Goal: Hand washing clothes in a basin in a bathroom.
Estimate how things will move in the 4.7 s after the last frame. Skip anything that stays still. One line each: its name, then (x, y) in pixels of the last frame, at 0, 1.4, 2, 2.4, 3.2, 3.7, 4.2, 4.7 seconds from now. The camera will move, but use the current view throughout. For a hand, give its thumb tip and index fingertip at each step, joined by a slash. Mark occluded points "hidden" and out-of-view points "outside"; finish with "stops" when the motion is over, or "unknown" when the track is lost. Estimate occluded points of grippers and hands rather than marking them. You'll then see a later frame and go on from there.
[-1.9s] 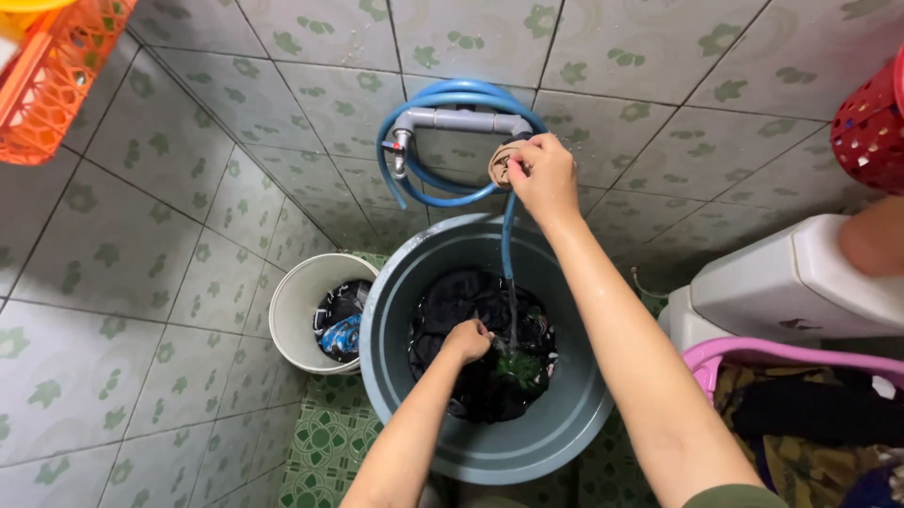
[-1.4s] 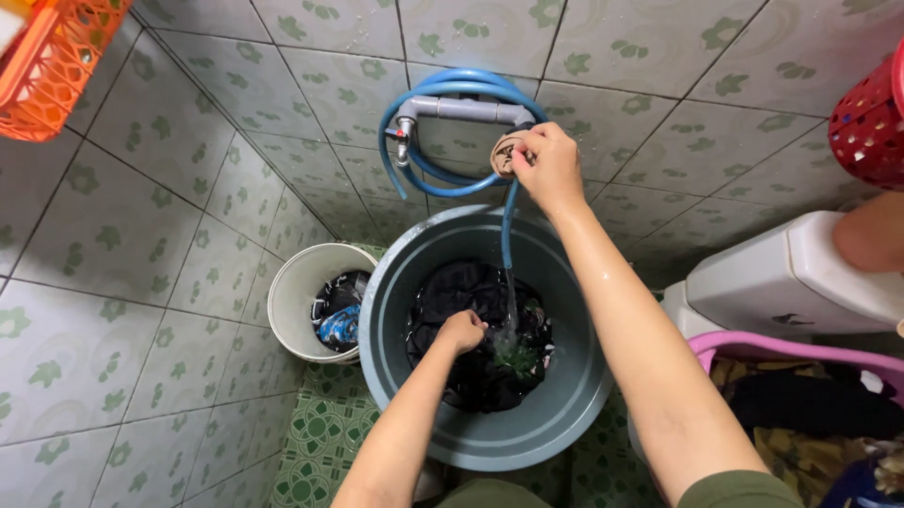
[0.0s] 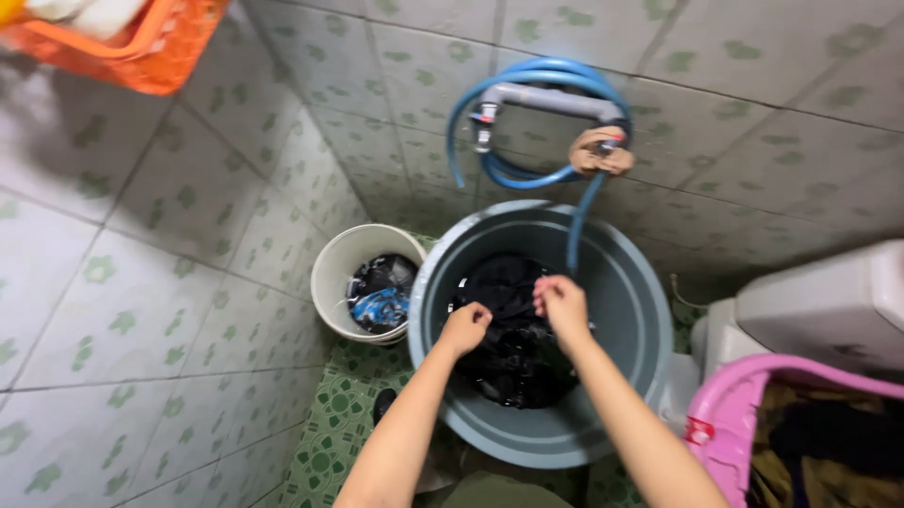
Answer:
blue floral garment: (380, 308) (383, 315) (369, 306) (334, 265) (453, 264) (473, 289) (517, 268) (560, 279)
black and grey checked garment: hidden (393, 279) (376, 275) (330, 213) (534, 331) (544, 394) outside outside
left hand: (490, 318)/(487, 318) (370, 326)/(367, 317) (351, 295)/(349, 288) (293, 249)/(328, 249) (432, 246)/(417, 211) (468, 238)/(447, 232) (527, 254)/(556, 196) (467, 90)/(503, 99)
right hand: (543, 287)/(536, 285) (391, 322)/(394, 278) (374, 298)/(387, 288) (350, 268)/(353, 251) (571, 295)/(576, 295) (597, 341)/(622, 316) (508, 310)/(555, 253) (609, 273)/(598, 266)

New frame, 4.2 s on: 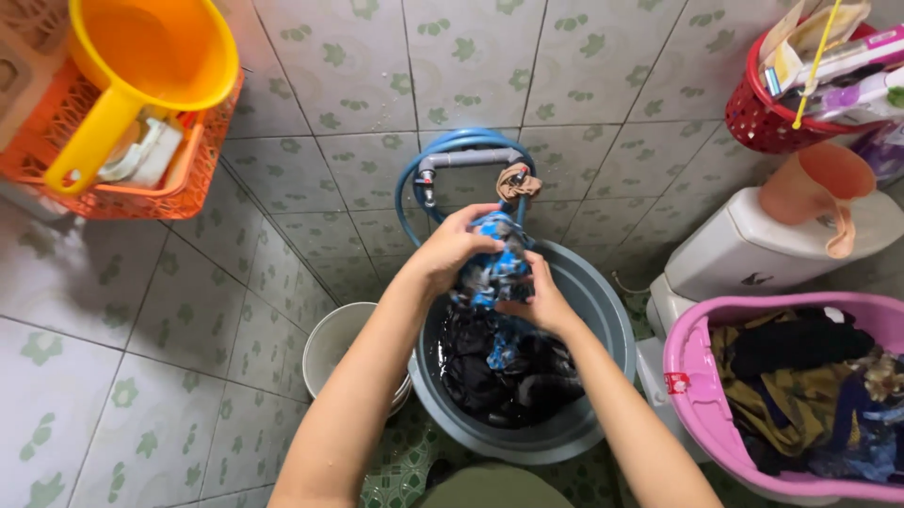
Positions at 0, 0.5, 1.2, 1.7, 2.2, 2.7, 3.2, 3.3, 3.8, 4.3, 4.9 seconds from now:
blue floral garment: (494, 268) (524, 256) (569, 263) (523, 240) (531, 252) (532, 258) (501, 280) (515, 287) (531, 286) (497, 346) (459, 356)
black and grey checked garment: (544, 378) (544, 378) (544, 378) (544, 378) (544, 378) (544, 378) (544, 378) (544, 378) (544, 378) (544, 378) (605, 233)
left hand: (498, 247)/(501, 209) (430, 162)/(451, 162) (541, 281)/(565, 277) (435, 160)/(432, 146) (408, 206)/(407, 167) (420, 144)/(414, 148) (455, 208)/(453, 135) (453, 240)/(451, 161) (475, 213)/(498, 174) (506, 350)/(499, 342) (533, 336)/(523, 327)
right hand: (499, 304)/(516, 253) (553, 247)/(545, 246) (590, 220)/(614, 160) (617, 213)/(620, 175) (648, 211)/(645, 173) (665, 220)/(655, 198) (562, 302)/(559, 286) (586, 275)/(581, 267) (612, 233)/(595, 235) (566, 339)/(569, 343) (569, 339)/(574, 324)

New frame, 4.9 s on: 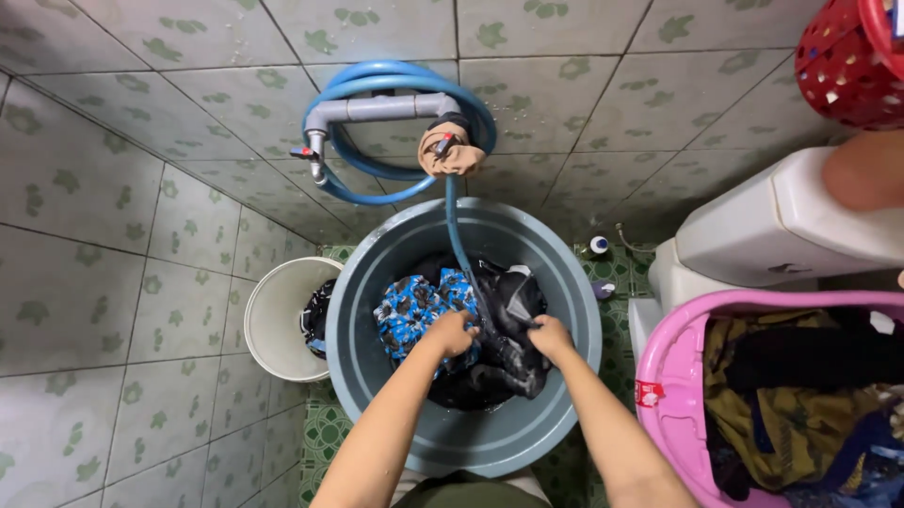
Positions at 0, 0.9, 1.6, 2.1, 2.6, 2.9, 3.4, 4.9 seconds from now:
black and grey checked garment: (506, 327) (519, 313) (433, 339) (422, 329) (429, 322) (422, 356) (410, 354) (459, 343)
left hand: (478, 331)/(472, 315) (489, 350)/(495, 298) (383, 285)/(406, 267) (356, 322)/(308, 243) (293, 274)/(308, 262) (400, 283)/(424, 272) (384, 278)/(409, 272) (360, 296)/(310, 225)
right hand: (526, 330)/(537, 310) (624, 268)/(592, 241) (543, 292)/(588, 185) (560, 222)/(563, 218) (601, 198)/(634, 181) (478, 329)/(494, 270) (452, 344)/(457, 341) (497, 252)/(510, 247)

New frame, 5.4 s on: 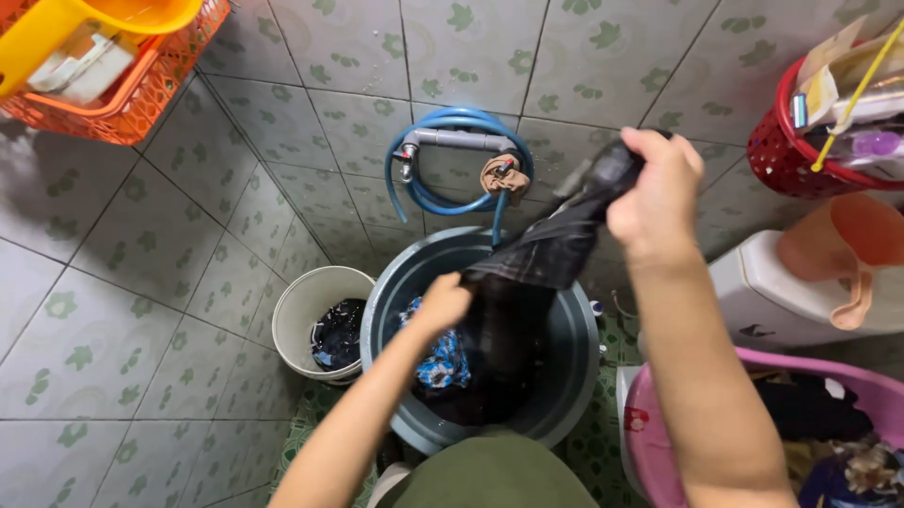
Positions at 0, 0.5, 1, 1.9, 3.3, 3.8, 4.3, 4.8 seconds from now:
black and grey checked garment: (530, 268) (513, 263) (460, 328) (484, 333) stops
navy garment with light blue and yellow patch: (336, 340) (336, 340) (336, 340) (336, 340) (346, 340) (295, 294) (271, 256) (377, 260)
plain black garment: hidden hidden hidden hidden hidden hidden (244, 250) (351, 225)
left hand: (471, 288)/(478, 286) (438, 244)/(436, 214) (456, 355)/(451, 347) (296, 328)/(296, 327) (302, 326)/(305, 316) (283, 328)/(280, 316) (239, 255)/(275, 253) (316, 211)/(327, 215)
right hand: (634, 133)/(652, 144) (650, 187)/(665, 186) (520, 346)/(526, 340) (328, 309)/(324, 313) (354, 349)/(358, 333) (309, 304)/(330, 285) (293, 264)/(318, 232) (429, 270)/(427, 267)

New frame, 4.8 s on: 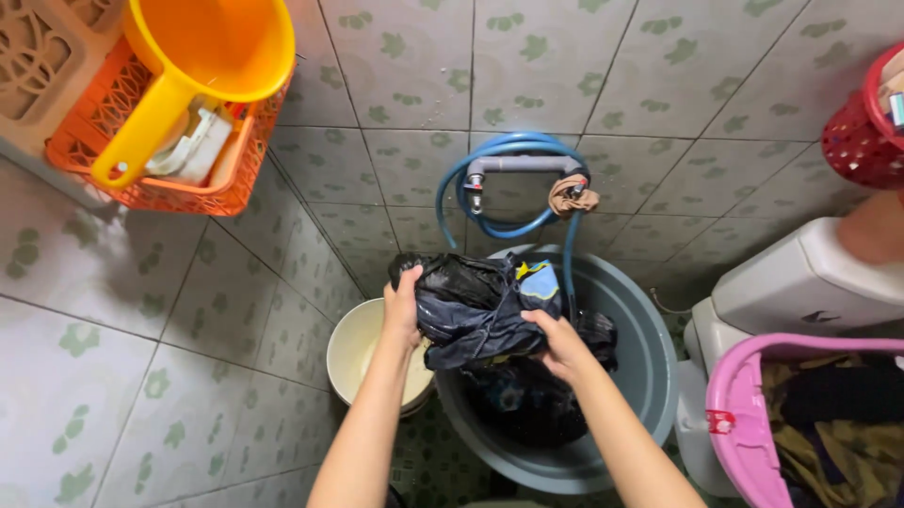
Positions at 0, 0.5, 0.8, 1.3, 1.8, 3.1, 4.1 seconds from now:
navy garment with light blue and yellow patch: (487, 313) (586, 326) (709, 314) (647, 319) (679, 322) (646, 298) (620, 329)
plain black garment: (445, 278) (483, 343) (491, 369) (551, 330) (486, 326) stops
left hand: (411, 268)/(416, 269) (507, 308)/(491, 299) (523, 315)/(509, 310) (587, 294)/(583, 279) (605, 360)/(586, 294) (516, 292)/(505, 272) (597, 324)/(594, 320)
right hand: (528, 314)/(520, 309) (624, 308)/(620, 299) (737, 289)/(728, 285) (670, 313)/(669, 307) (684, 318)/(681, 282) (770, 276)/(749, 250) (674, 351)/(671, 329)

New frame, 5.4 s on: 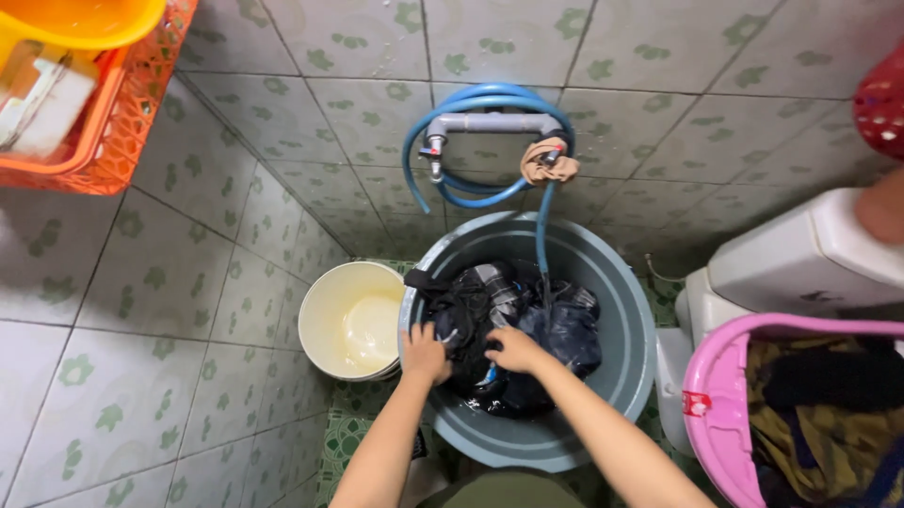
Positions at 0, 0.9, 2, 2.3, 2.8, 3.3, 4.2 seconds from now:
black garment with white line pattern: (446, 336) (476, 262) (530, 334) (529, 301) (553, 332) (611, 295) (567, 321)
left hand: (438, 361)/(435, 348) (451, 189)/(458, 178) (502, 315)/(478, 257) (472, 218)/(456, 201) (545, 229)/(540, 227) (567, 255)/(577, 250) (434, 369)/(435, 360)
right hand: (486, 355)/(486, 336) (510, 283)/(509, 286) (623, 315)/(637, 304) (630, 291)/(651, 308) (748, 295)/(761, 289) (680, 323)/(688, 326) (458, 333)/(471, 281)

